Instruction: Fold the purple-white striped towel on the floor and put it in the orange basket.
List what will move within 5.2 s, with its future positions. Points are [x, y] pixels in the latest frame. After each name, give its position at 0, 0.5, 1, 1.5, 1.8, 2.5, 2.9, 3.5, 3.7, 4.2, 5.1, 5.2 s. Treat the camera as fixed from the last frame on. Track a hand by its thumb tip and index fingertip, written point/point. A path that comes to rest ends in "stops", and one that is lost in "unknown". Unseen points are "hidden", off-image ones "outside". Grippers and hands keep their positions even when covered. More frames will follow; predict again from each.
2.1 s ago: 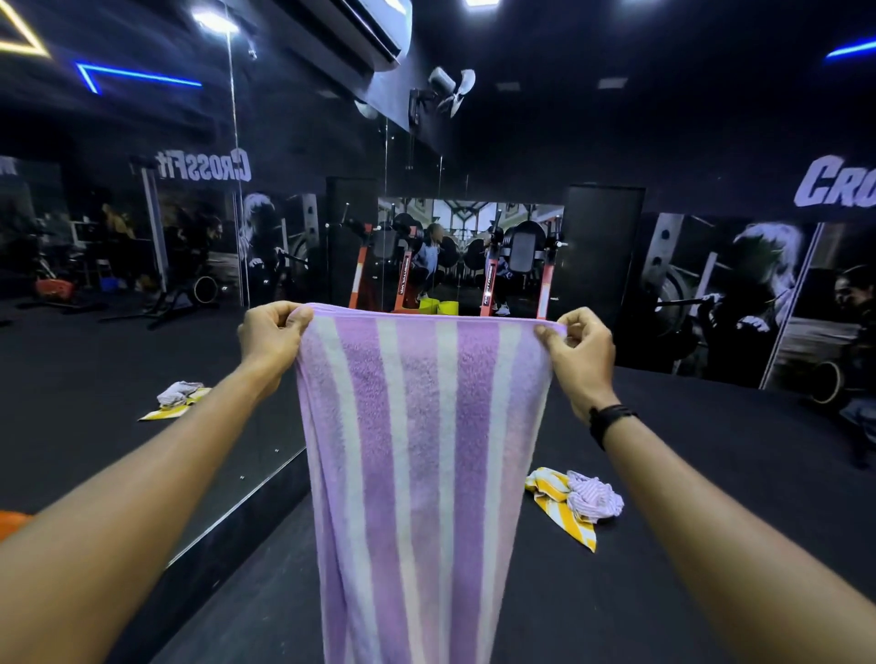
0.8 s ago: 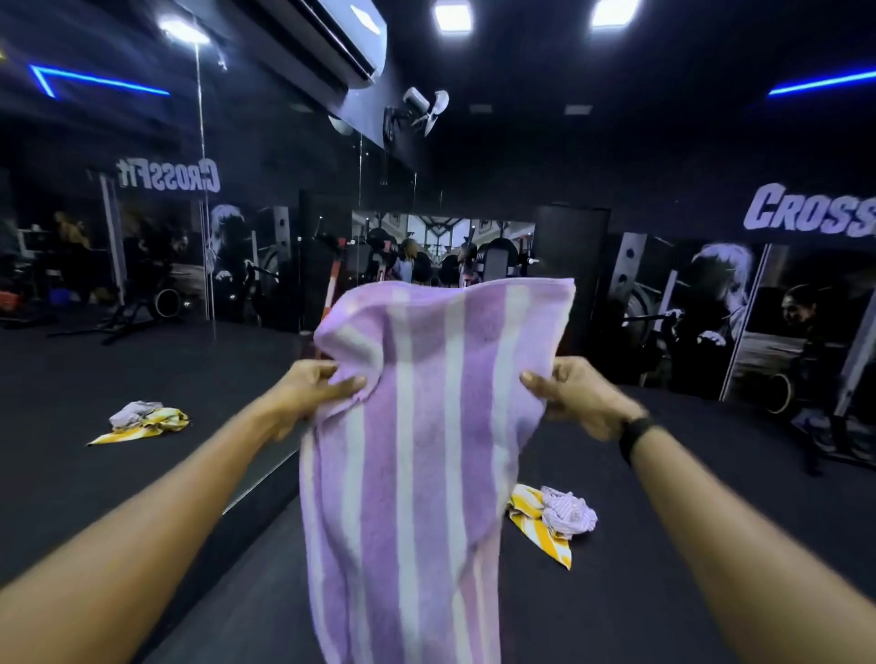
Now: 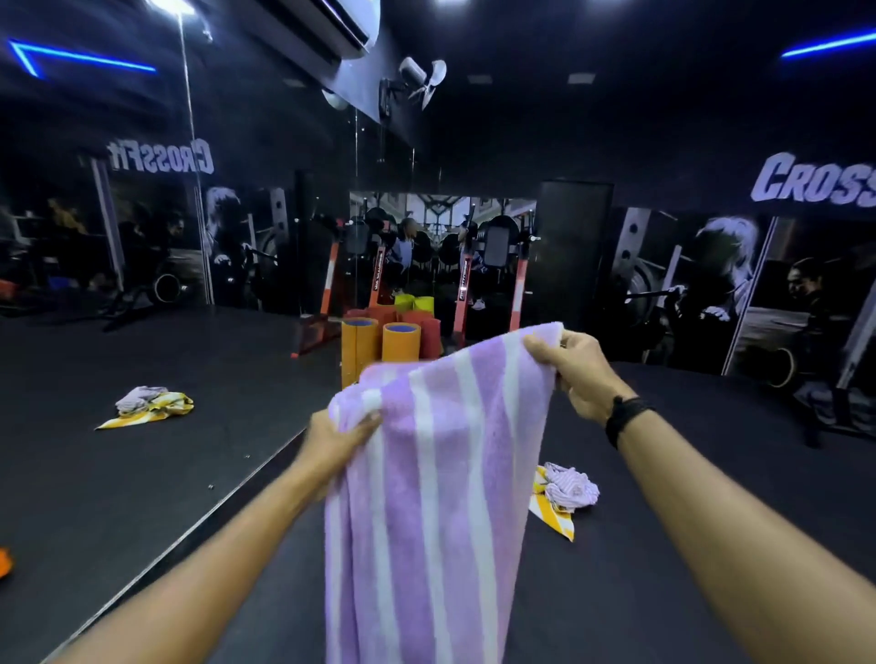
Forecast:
purple-white wide striped towel: [431, 500] [427, 486] [427, 501] [440, 488] [448, 521] [434, 503] [433, 491] [449, 517] [448, 532] [438, 527] [444, 430] [431, 460]
left hand: [389, 418]/[371, 418] [381, 415]/[367, 408] [372, 419]/[360, 410] [374, 433]/[373, 407] [360, 386]/[361, 388] [343, 325]/[341, 317] [355, 344]/[334, 303] [358, 384]/[355, 329] [352, 376]/[355, 350] [347, 383]/[344, 378] [351, 360]/[358, 359] [366, 414]/[367, 405]
right hand: [526, 341]/[523, 344] [515, 409]/[509, 412] [513, 416]/[514, 424] [534, 408]/[516, 403] [531, 378]/[522, 375] [533, 319]/[532, 319] [529, 351]/[528, 333] [551, 354]/[564, 331] [543, 372]/[547, 341] [542, 378]/[546, 356] [538, 371]/[528, 362] [521, 400]/[513, 389]

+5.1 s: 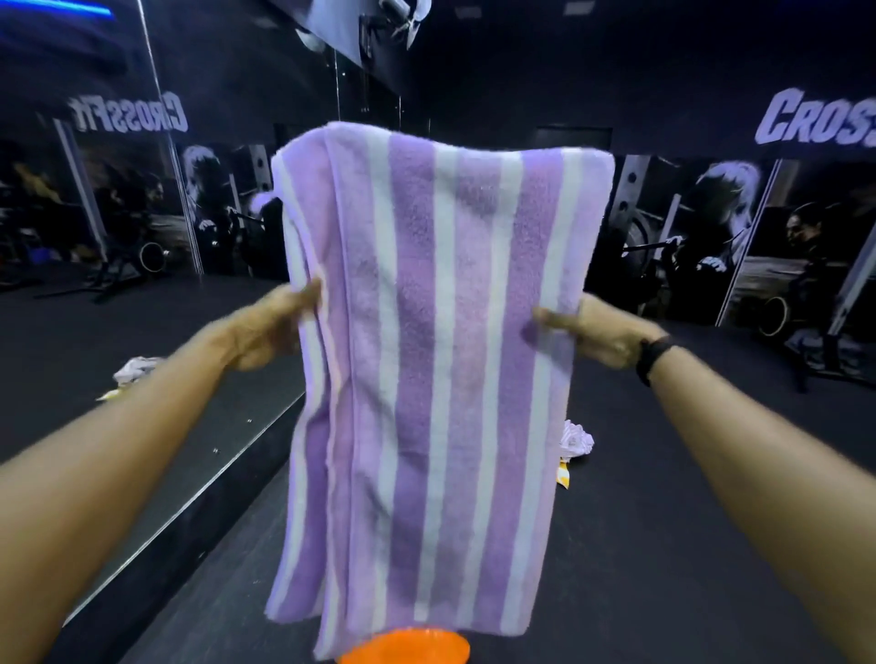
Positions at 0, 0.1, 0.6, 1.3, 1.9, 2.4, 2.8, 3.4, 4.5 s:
purple-white wide striped towel: [438, 383] [426, 414] [428, 447] [418, 438] [431, 448] [426, 447] [426, 438] [429, 475] [410, 447]
left hand: [336, 313]/[346, 315] [357, 369]/[359, 362] [338, 353]/[345, 356] [338, 344]/[305, 336] [348, 396]/[335, 364] [345, 381]/[320, 384] [326, 380]/[332, 363] [376, 381]/[371, 384] [356, 311]/[372, 298]
right hand: [533, 320]/[523, 312] [516, 351]/[508, 341] [526, 347]/[507, 341] [503, 338]/[532, 297] [499, 355]/[514, 318] [496, 349]/[506, 337] [502, 356]/[514, 347] [456, 369]/[479, 367] [462, 458]/[440, 416]

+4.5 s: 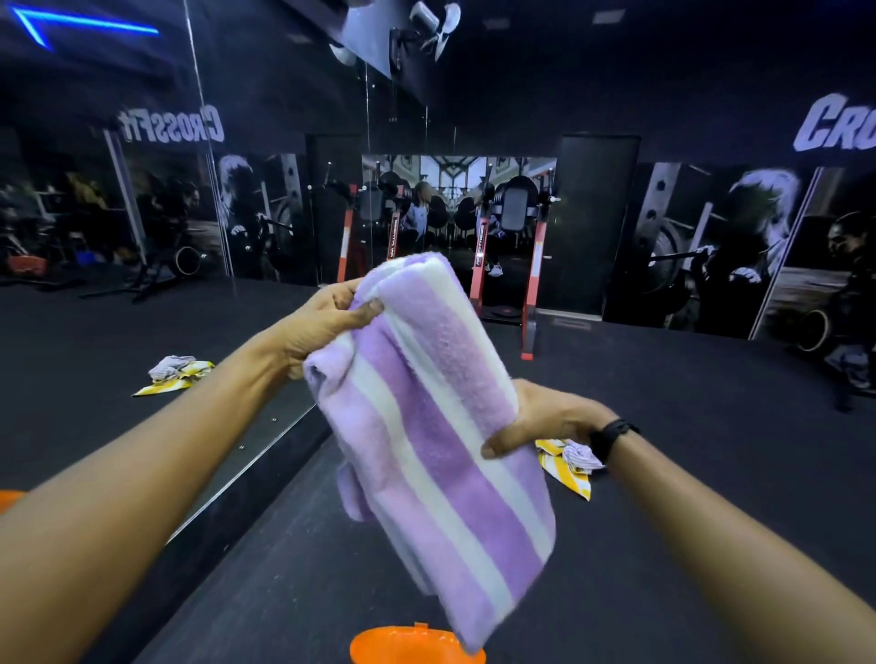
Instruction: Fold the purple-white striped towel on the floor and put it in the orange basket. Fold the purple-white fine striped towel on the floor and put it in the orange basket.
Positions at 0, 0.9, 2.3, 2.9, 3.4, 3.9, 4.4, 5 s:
purple-white wide striped towel: [438, 445] [434, 381] [517, 556] [408, 645] outside outside outside outside
left hand: [390, 310]/[404, 299] [291, 320]/[291, 343] [359, 523]/[351, 507] [357, 652]/[354, 645] outside outside outside [432, 426]/[414, 398]
right hand: [488, 458]/[467, 417] [514, 331]/[513, 321] [518, 525]/[526, 505] outside/[455, 658] outside outside outside [519, 425]/[529, 408]

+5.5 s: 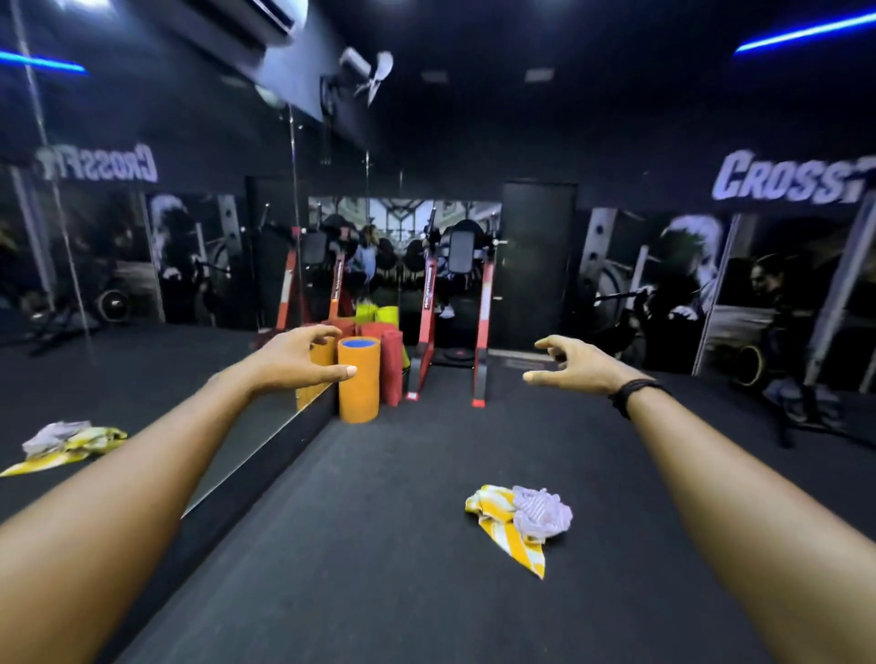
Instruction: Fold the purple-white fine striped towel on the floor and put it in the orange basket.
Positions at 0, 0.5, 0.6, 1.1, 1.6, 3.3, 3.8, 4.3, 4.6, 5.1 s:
purple-white fine striped towel: [541, 513] [541, 513] [541, 513] [541, 513] [541, 513] [541, 513] [541, 513] [537, 512] [535, 498] [537, 405]
left hand: [359, 372]/[348, 331] [429, 359]/[419, 325] [436, 359]/[424, 327] [479, 344]/[468, 321] [550, 319]/[537, 304] [521, 378]/[510, 376] unknown
right hand: [528, 378]/[538, 346] [579, 356]/[592, 327] [573, 362]/[587, 332] [595, 349]/[609, 324] [645, 318]/[650, 304] [552, 381]/[553, 380] [546, 460]/[547, 461] [538, 498]/[540, 496] [539, 482]/[538, 481] [544, 374]/[543, 372]

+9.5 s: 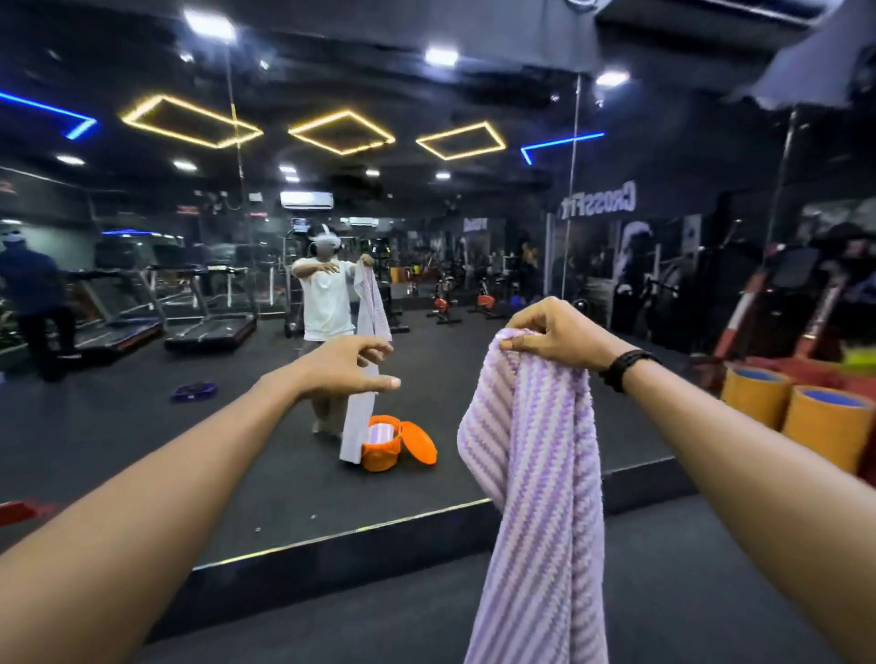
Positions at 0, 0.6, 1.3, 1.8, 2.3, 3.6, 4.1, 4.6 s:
purple-white fine striped towel: [541, 493] [576, 471] [550, 472] [553, 467] [568, 445] [574, 496] [569, 497] [562, 459]
left hand: [399, 388]/[394, 354] [560, 329]/[548, 342] [596, 363]/[587, 365] [599, 365]/[627, 349] [585, 305]/[584, 320] [627, 377]/[634, 388] [616, 375]/[621, 388] [579, 281]/[587, 293]
right hand: [502, 344]/[504, 350] [587, 365]/[604, 367] [600, 378]/[622, 392] [610, 346]/[620, 358] [671, 472]/[700, 485] [653, 386]/[645, 378] [636, 375]/[629, 393] [615, 498]/[631, 484]

